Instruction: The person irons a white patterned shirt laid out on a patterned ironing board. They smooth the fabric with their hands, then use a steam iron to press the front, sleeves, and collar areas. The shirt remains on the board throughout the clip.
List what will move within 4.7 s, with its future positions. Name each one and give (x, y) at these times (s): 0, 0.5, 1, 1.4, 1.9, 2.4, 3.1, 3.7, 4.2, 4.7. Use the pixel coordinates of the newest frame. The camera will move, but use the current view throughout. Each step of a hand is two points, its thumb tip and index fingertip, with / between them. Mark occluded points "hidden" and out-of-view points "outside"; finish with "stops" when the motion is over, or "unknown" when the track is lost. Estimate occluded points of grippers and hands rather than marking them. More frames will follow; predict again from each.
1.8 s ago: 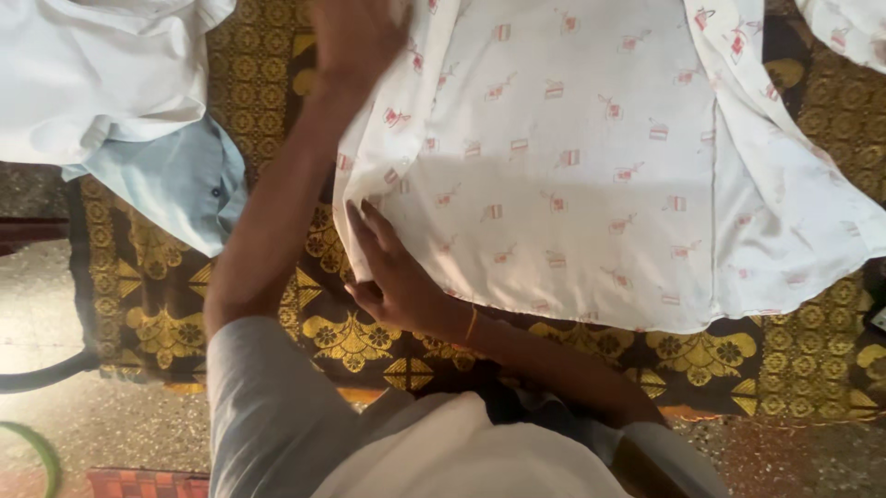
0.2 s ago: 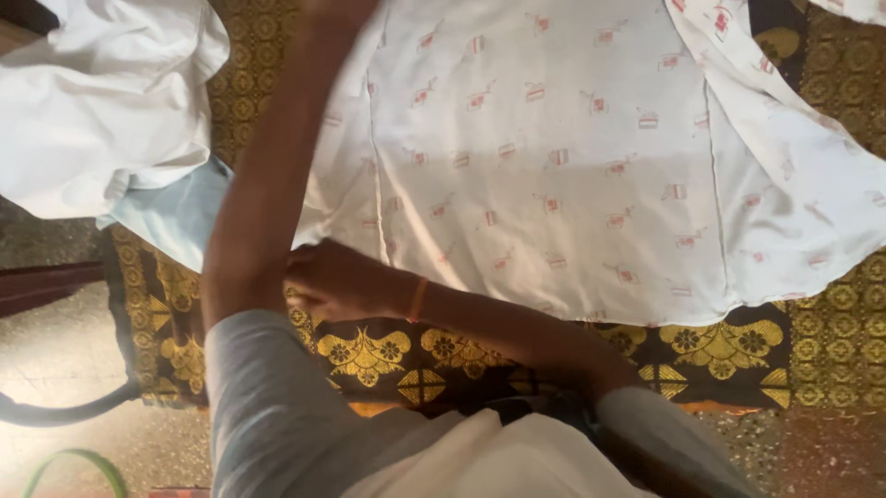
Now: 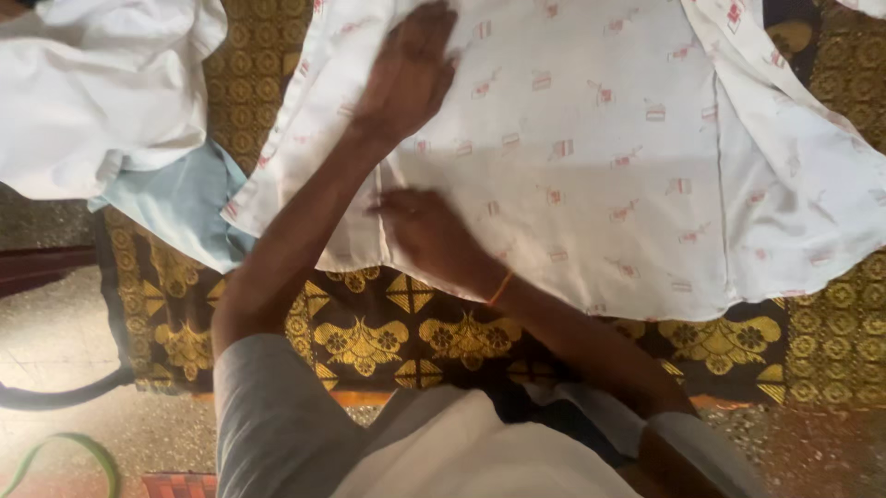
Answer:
white shirt with red pattern: (554, 125) (550, 94) (538, 68) (544, 69) (551, 74) (553, 66) (549, 54) (517, 59) (516, 59) (531, 54)
left hand: (448, 57)/(446, 12) (435, 53)/outside outside outside (695, 24)/outside (694, 27)/outside (700, 27)/outside (697, 41)/outside (705, 28)/outside (686, 5)/outside
right hand: (391, 229)/(366, 214) (508, 152)/(528, 98) (779, 89)/(828, 61) (877, 51)/outside (720, 113)/(757, 59) (848, 37)/(882, 3) outside outside (792, 113)/(821, 99) (865, 93)/(810, 89)

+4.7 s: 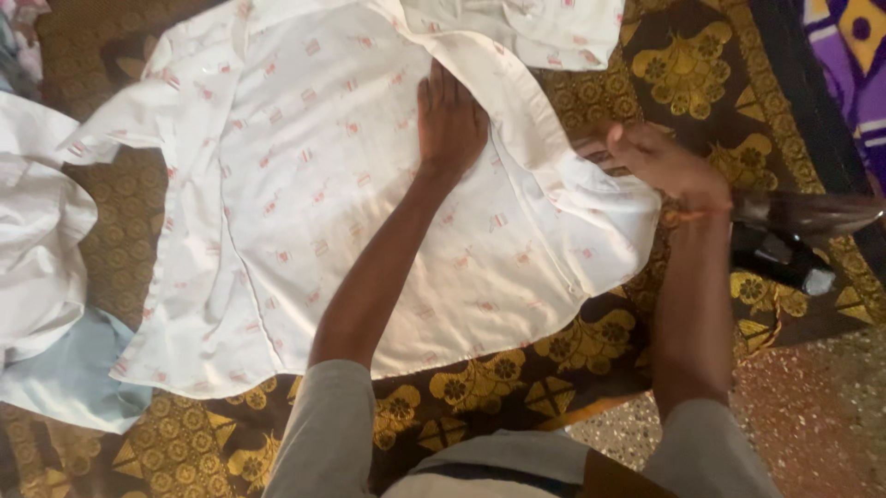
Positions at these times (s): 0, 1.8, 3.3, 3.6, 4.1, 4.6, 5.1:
white shirt with red pattern: (360, 180) (375, 185) (407, 261) (392, 268) (400, 273) (384, 274) (369, 288)
left hand: (478, 105)/(457, 68) (482, 98)/(469, 63) (385, 437)/(381, 419) (296, 466)/(299, 449) (273, 464)/(275, 453) (309, 472)/(303, 451) outside/(565, 479)
right hand: (598, 142)/(571, 145) (590, 15)/(583, 7) (521, 430)/(520, 409) (509, 410)/(512, 405) (515, 412)/(518, 409) (543, 411)/(552, 402) (778, 358)/(851, 360)

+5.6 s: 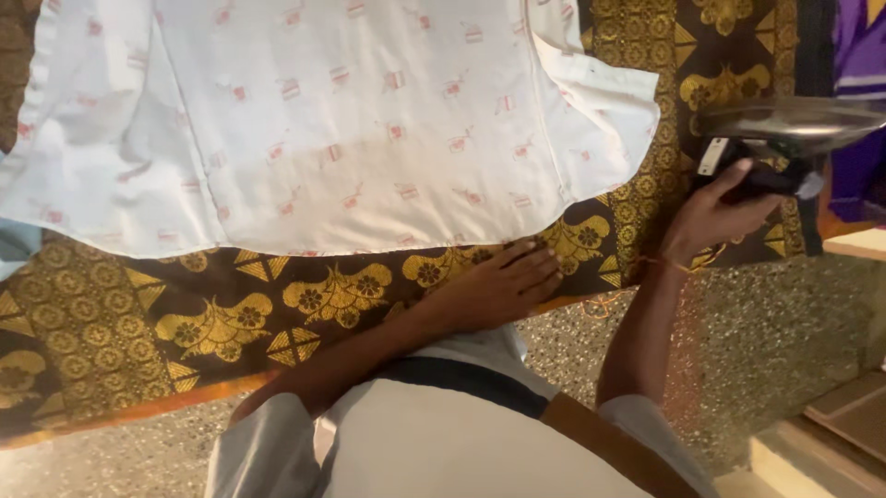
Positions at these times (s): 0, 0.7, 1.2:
black and steel iron: (768, 145) (542, 184) (502, 128)
left hand: (532, 298)/(559, 266) (397, 189)/(401, 158) (397, 191)/(397, 159)
right hand: (744, 164)/(784, 168) (540, 170)/(553, 179) (487, 94)/(514, 121)

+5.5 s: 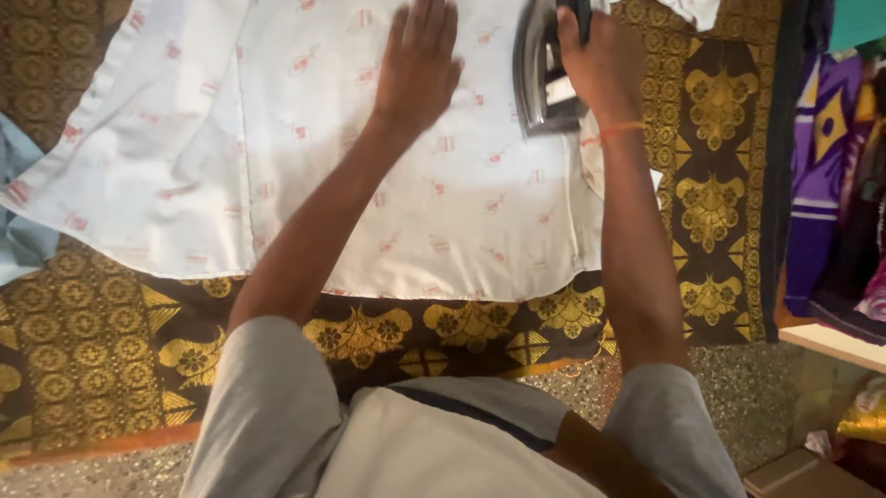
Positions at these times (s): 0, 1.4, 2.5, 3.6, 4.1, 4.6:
black and steel iron: (551, 62) (525, 131) hidden hidden outside (440, 143)
left hand: (461, 60)/(448, 8) (428, 250)/(428, 209) (429, 243)/(433, 206) (386, 149)/(357, 88) (383, 150)/(364, 99) (360, 134)/(346, 84)
right hand: (563, 14)/(582, 34) (534, 88)/(541, 118) unknown

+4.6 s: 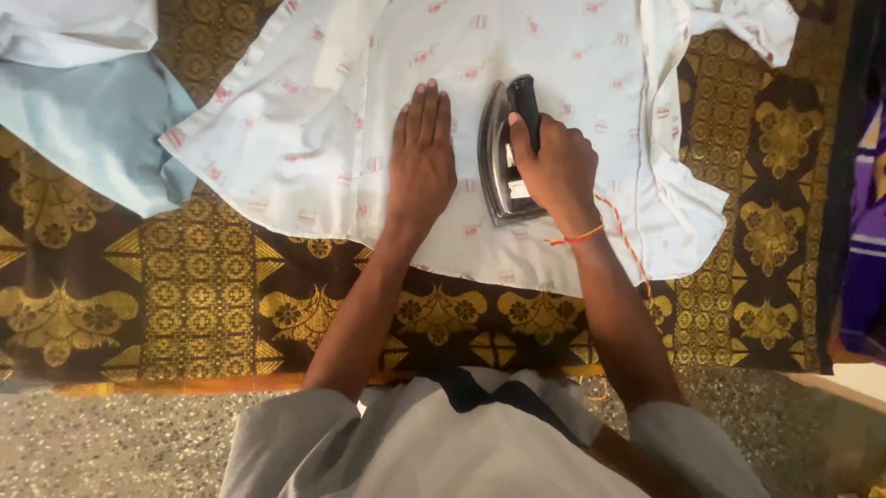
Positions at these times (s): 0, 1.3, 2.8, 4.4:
black and steel iron: (512, 152) hidden hidden (473, 45)
left hand: (442, 138)/(439, 94) (421, 141)/(429, 94) (405, 132)/(412, 87) (394, 132)/(398, 84)

